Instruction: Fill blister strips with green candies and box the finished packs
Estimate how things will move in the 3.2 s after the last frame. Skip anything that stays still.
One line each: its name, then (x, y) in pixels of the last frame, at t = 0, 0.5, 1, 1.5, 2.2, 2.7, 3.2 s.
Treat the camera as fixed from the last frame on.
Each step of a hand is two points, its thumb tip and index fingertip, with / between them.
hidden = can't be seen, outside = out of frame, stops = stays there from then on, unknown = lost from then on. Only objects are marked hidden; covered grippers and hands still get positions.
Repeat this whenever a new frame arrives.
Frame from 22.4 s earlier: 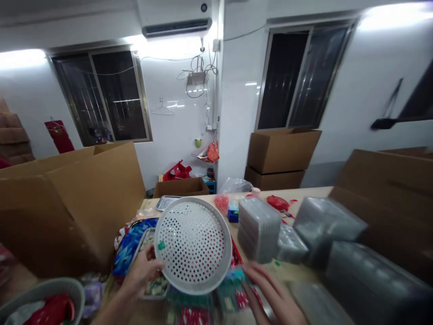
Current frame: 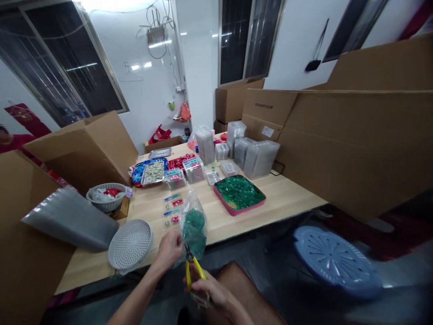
yellow-handled scissors: (192, 268) (193, 246) (190, 253) (190, 254) (191, 228) (195, 207) (191, 204)
left hand: (179, 243)/(179, 246) (175, 243)/(176, 246) (175, 242)/(176, 246) (176, 244)/(176, 247) (177, 242)/(176, 246) (177, 241)/(177, 245) (176, 234)/(173, 239)
right hand: (196, 287)/(186, 270) (195, 267)/(185, 249) (192, 268)/(182, 256) (190, 266)/(182, 250) (190, 236)/(188, 228) (192, 211)/(194, 208) (189, 202)/(191, 201)

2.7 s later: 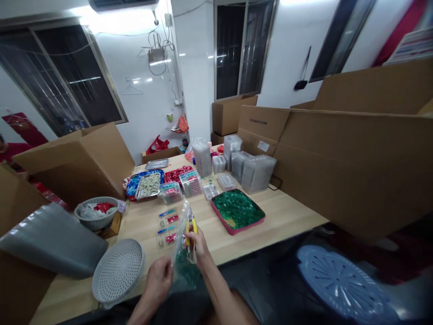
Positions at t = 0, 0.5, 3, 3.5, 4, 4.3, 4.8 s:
clear bag of green candies: (184, 257) (179, 257) hidden hidden hidden (176, 255) (174, 253)
right hand: (187, 234)/(190, 230) (185, 224)/(187, 222) unknown

